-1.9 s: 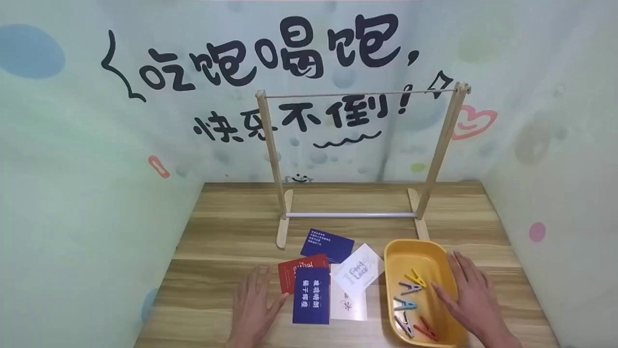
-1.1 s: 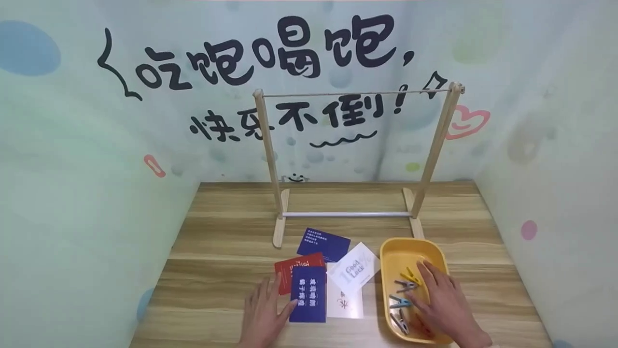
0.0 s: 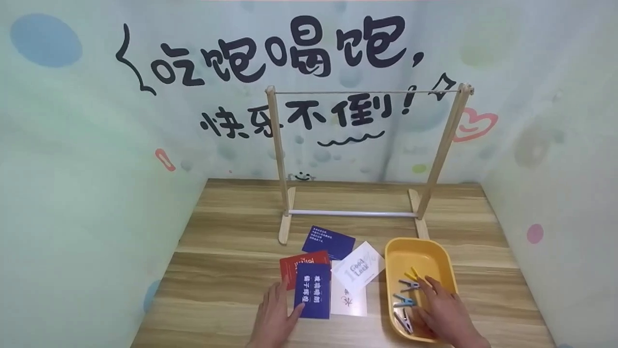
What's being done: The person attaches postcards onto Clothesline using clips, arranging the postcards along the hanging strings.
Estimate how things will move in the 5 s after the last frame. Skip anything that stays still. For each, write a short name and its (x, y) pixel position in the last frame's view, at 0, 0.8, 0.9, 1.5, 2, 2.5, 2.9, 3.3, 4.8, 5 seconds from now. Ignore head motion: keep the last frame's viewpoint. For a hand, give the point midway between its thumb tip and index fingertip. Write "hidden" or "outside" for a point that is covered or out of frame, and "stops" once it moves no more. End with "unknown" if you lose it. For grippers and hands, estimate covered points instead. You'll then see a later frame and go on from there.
blue postcard with large white characters: (312, 291) (312, 291) (312, 291) (312, 291) (314, 291) (312, 292) (310, 294) (309, 293) (305, 271) (305, 265)
light blue clip: (405, 302) (405, 302) (405, 302) (405, 302) (405, 302) (400, 300) (400, 301) (398, 299) (397, 284) (397, 275)
left hand: (293, 284) (296, 290) (296, 290) (302, 290) (305, 292) (304, 289) (301, 290) (302, 292) (297, 273) (297, 266)
right hand: (415, 288) (414, 300) (416, 300) (414, 304) (411, 300) (402, 294) (399, 294) (396, 294) (394, 280) (395, 276)

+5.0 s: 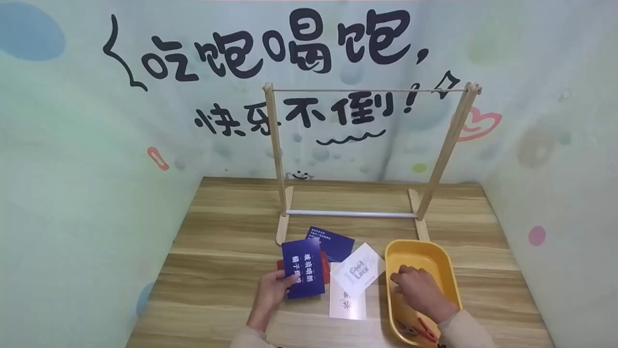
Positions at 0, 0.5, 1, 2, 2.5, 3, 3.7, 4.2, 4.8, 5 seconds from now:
blue postcard with large white characters: (303, 268) (306, 250) (303, 238) (297, 214) (296, 201) (298, 186) (294, 167) (289, 151) (285, 144) (286, 141)
light blue clip: (398, 278) (400, 255) (401, 230) (383, 191) (369, 173) (353, 162) (340, 140) (329, 120) (319, 106) (317, 102)
left hand: (295, 268) (298, 251) (295, 238) (290, 216) (289, 204) (291, 189) (287, 170) (283, 155) (279, 148) (282, 145)
right hand: (395, 280) (392, 265) (401, 225) (379, 180) (369, 165) (353, 153) (339, 129) (330, 108) (320, 93) (317, 88)

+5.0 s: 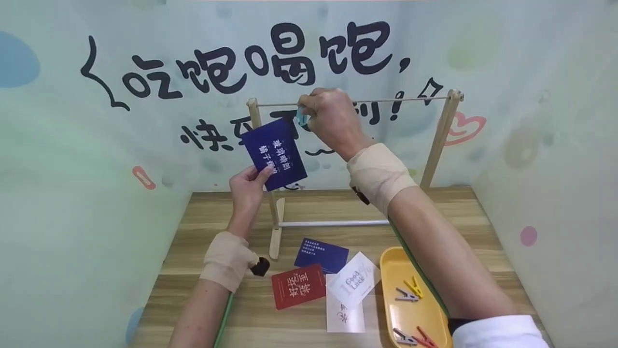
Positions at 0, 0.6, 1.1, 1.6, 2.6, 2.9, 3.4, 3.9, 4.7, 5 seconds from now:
blue postcard with large white characters: (273, 155) (273, 147) (273, 146) (274, 147) (272, 148) (271, 150) (272, 147) (279, 144) stops
light blue clip: (301, 116) (291, 101) (284, 99) (281, 100) (281, 107) (282, 109) (282, 107) (281, 101) stops
right hand: (301, 102) (291, 86) (284, 84) (281, 85) (281, 91) (280, 95) (279, 90) (281, 79) (310, 87) (314, 104)

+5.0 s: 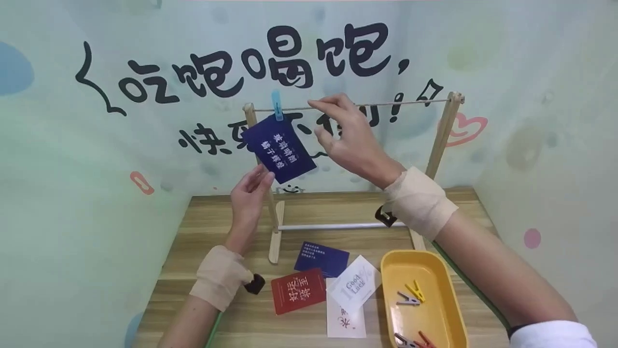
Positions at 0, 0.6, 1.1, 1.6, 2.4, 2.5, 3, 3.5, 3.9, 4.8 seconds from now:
left hand: (266, 163) (280, 175) (299, 200) (319, 227) (346, 265) (348, 270) (349, 286) (347, 295) (343, 303) (330, 298)
right hand: (311, 108) (327, 141) (348, 167) (360, 189) (367, 245) (370, 250) (372, 273) (380, 287) (384, 298) (402, 321)

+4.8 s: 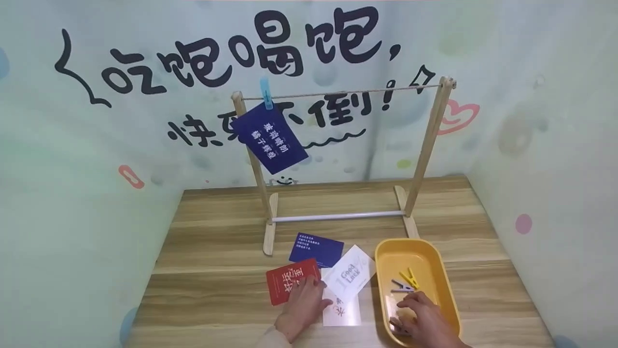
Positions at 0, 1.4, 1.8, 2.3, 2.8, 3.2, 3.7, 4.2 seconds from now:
left hand: (325, 287) (319, 269) (319, 273) (318, 277) (322, 283) (324, 283) (332, 279) (325, 280)
right hand: (396, 308) (405, 326) (406, 327) (404, 323) (405, 326) (407, 326) stops

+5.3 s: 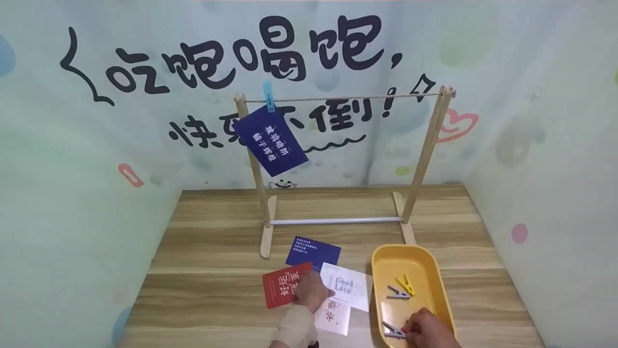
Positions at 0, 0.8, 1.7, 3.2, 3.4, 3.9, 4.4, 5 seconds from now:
white Good Luck postcard: (343, 286) (341, 286) (338, 290) (334, 267) (333, 261) (332, 250) (328, 241) (318, 225)
red clip: (412, 332) (409, 329) (411, 320) (408, 295) (406, 288) (402, 277) (395, 262) (387, 245)
left hand: (323, 281) (324, 281) (317, 286) (313, 266) (312, 260) (311, 249) (306, 241) (297, 228)
right hand: (406, 329) (402, 323) (404, 315) (403, 290) (401, 283) (395, 270) (392, 255) (385, 237)

